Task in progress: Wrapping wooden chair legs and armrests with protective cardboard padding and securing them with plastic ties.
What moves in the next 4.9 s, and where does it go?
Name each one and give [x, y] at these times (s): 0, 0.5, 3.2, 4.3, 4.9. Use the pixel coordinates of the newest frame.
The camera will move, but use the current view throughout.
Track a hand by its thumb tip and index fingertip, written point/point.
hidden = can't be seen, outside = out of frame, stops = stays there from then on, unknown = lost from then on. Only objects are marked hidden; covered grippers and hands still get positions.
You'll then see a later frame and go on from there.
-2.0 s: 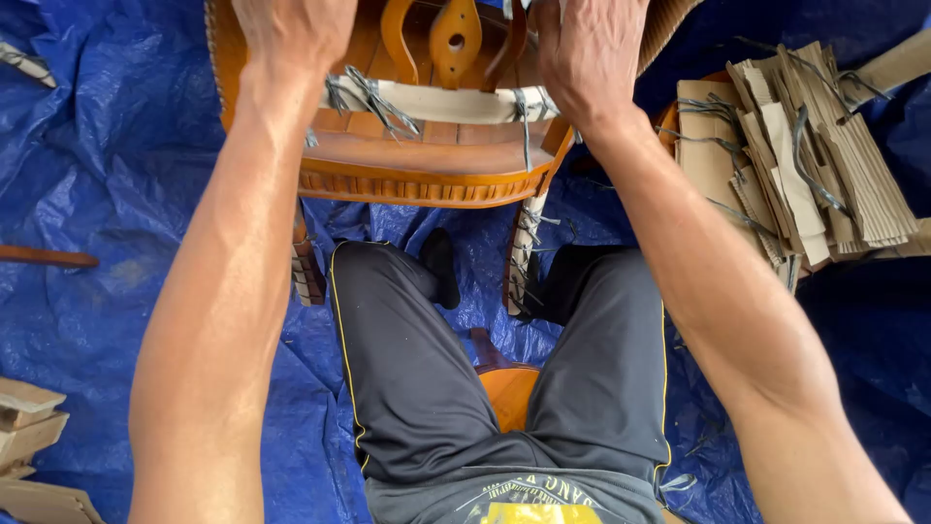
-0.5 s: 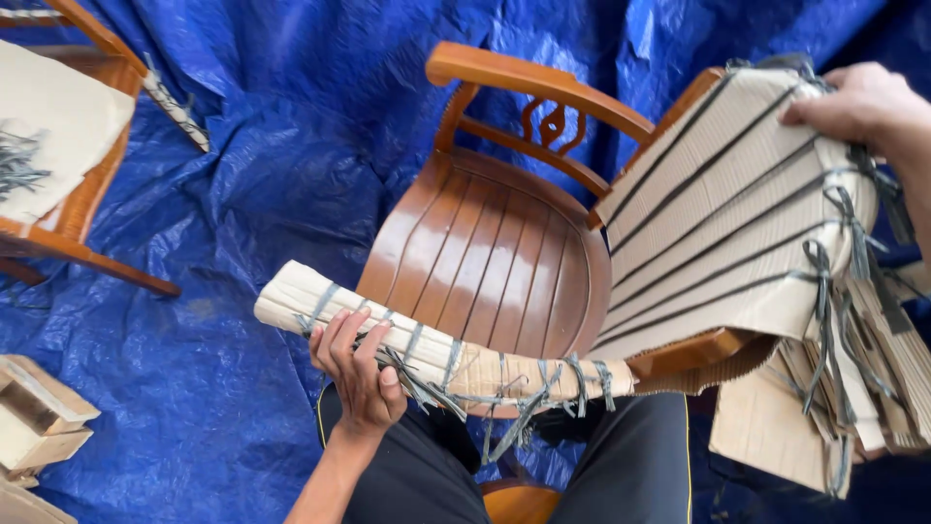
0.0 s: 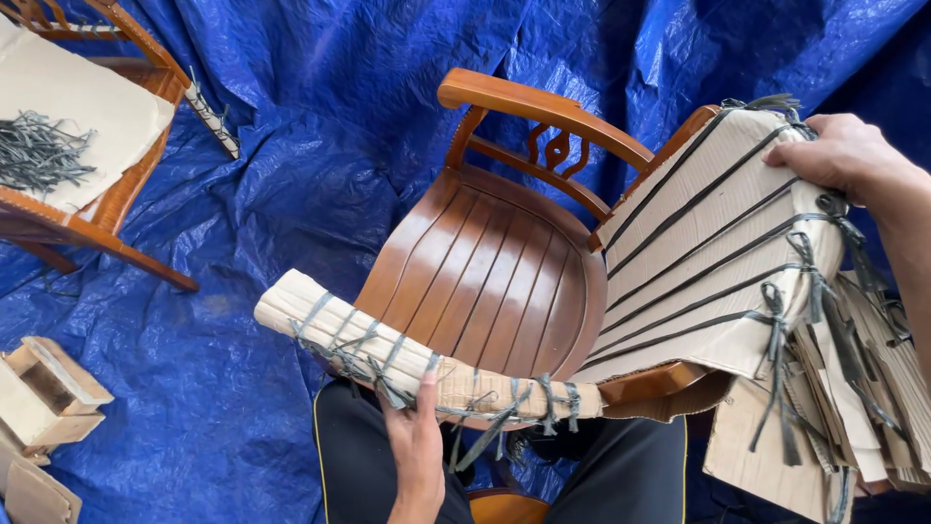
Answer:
wooden armchair partly wrapped in cardboard: [509, 277] [508, 281] [501, 318] [434, 263] [516, 282]
left hand: [424, 381]/[400, 359] [392, 398]/[363, 378] [329, 451]/[319, 437] unknown
right hand: [769, 156]/[801, 139] [837, 138]/[839, 142] [647, 217]/[648, 225] [570, 399]/[578, 395] [578, 473]/[588, 476]

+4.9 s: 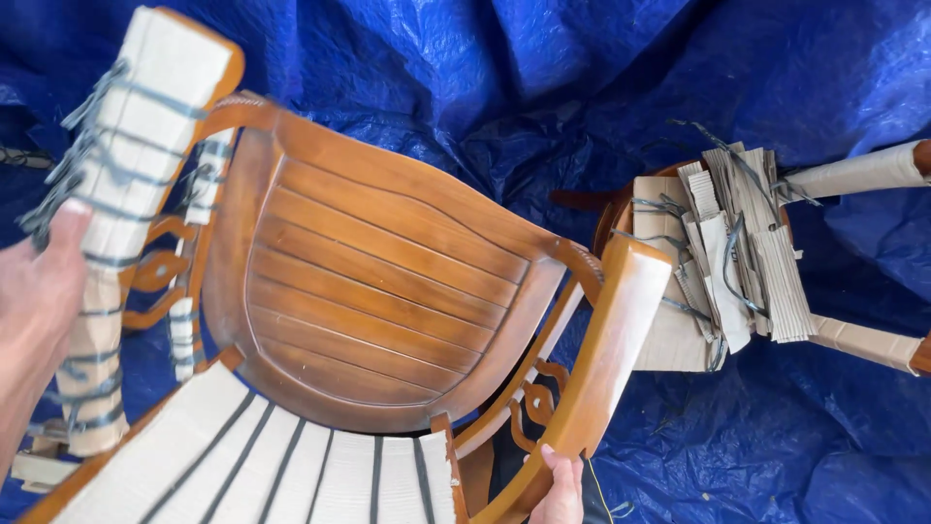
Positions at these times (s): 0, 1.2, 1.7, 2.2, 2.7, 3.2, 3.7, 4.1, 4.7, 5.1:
wooden armchair partly wrapped in cardboard: [364, 313] [390, 285] [387, 301] [389, 393] [388, 377] [406, 381] [423, 356] [430, 391] stops
right hand: [550, 449]/[556, 435] [545, 418]/[552, 404] [537, 436]/[566, 408] [581, 412]/[569, 396] [589, 313]/[616, 281] [611, 326]/[639, 291] [633, 336]/[644, 300] [656, 341]/[658, 296] [754, 234]/[765, 211] [769, 252]/[783, 238]

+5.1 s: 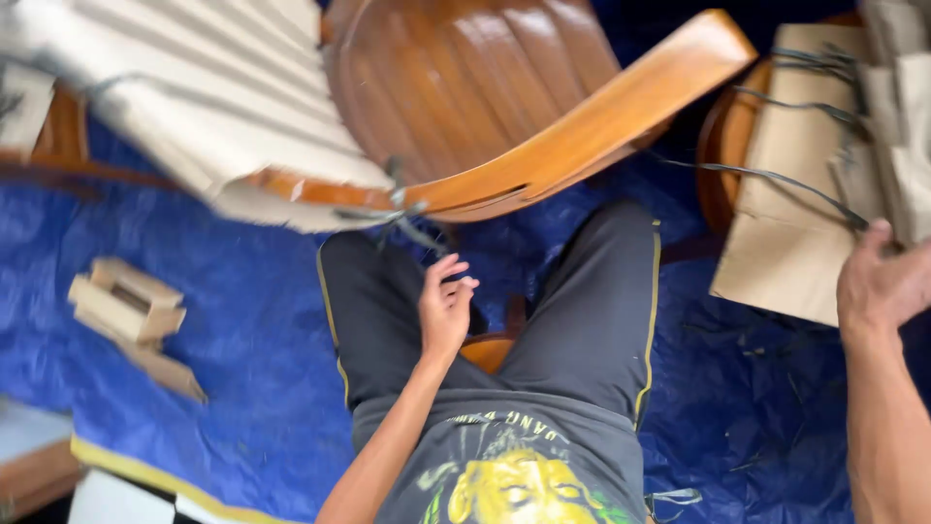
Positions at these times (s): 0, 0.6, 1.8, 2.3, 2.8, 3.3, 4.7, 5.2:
grey plastic tie: [400, 211] [385, 219] [316, 207] [249, 206] [283, 206] [248, 211] [189, 190] [215, 179]
left hand: [466, 281]/[450, 258] [407, 240]/[363, 217] [331, 243]/[317, 236] [276, 237]/[281, 226] [288, 233]/[279, 224] [255, 217]/[258, 213] [56, 133]/[55, 142] [213, 190]/[142, 164]
right hand: [875, 231]/[911, 230] [442, 214]/[415, 179] [334, 171]/[346, 180] [219, 108]/[215, 100] [328, 200]/[307, 171] [285, 201]/[292, 187] [258, 181]/[245, 154] [258, 145]/[258, 139]

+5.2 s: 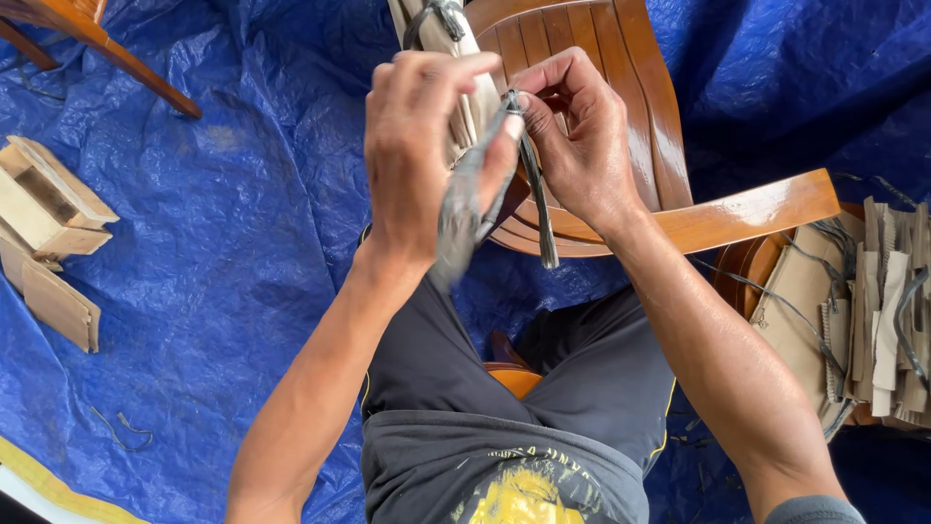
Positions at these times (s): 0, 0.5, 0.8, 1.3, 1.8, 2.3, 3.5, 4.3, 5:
grey plastic tie: [514, 109] [506, 124] [531, 122] [497, 117] [482, 116] [490, 112] [526, 172] [419, 195] [476, 1]
left hand: [514, 119]/[487, 68] [504, 116]/[501, 104] [543, 145]/[532, 114] [499, 119]/[498, 109] [486, 132]/[463, 119] outside [489, 247]/[480, 246] [207, 142]/[266, 164] unknown
right hand: [519, 97]/[524, 92] [507, 141]/[522, 145] [557, 83]/[559, 112] [524, 133]/[519, 113] [492, 127]/[498, 121] [509, 106]/[519, 105] [576, 110]/[571, 105] [653, 49]/[624, 88] outside/[496, 20]

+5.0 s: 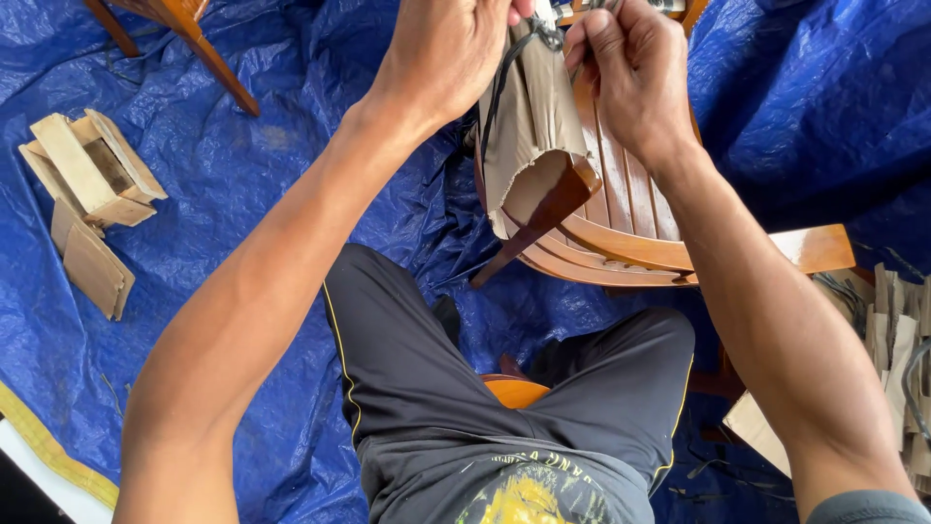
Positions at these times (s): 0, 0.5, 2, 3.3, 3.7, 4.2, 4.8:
grey plastic tie: [560, 29] [519, 89] [594, 31] [560, 75] [549, 62] [542, 93] [545, 99]
right hand: [588, 19]/[574, 47] [540, 65]/[536, 68] [596, 44]/[565, 69] [557, 82]/[566, 66] [568, 52]/[569, 55] [615, 60]/[595, 87] [566, 96]/[561, 100]

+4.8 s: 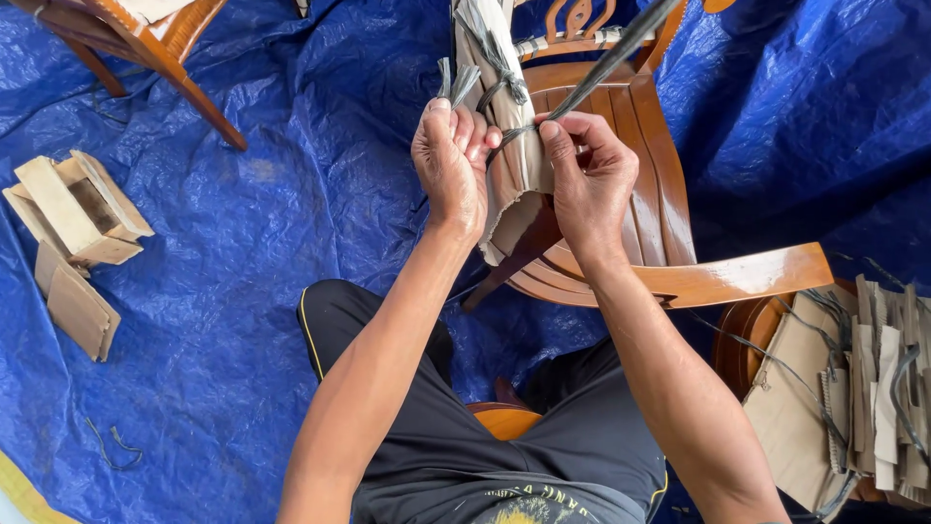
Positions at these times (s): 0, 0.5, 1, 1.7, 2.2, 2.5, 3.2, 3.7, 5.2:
grey plastic tie: [527, 128] [527, 127] [549, 71] [520, 133] [517, 111] [519, 121] [500, 123] [491, 124] [474, 95]
left hand: [441, 97]/[451, 134] [441, 106]/[457, 143] [567, 25]/[543, 42] [517, 120]/[487, 83] [509, 109]/[504, 77] [511, 113]/[498, 73] [470, 103]/[451, 77] [463, 109]/[451, 107] [450, 308]/[450, 303]
right hand: [548, 125]/[543, 128] [544, 100]/[545, 110] [520, 118]/[520, 123] [532, 134]/[526, 114] [530, 124]/[531, 101] [528, 117]/[536, 105] [564, 161]/[572, 168] [544, 215]/[549, 214] [518, 217]/[532, 194]

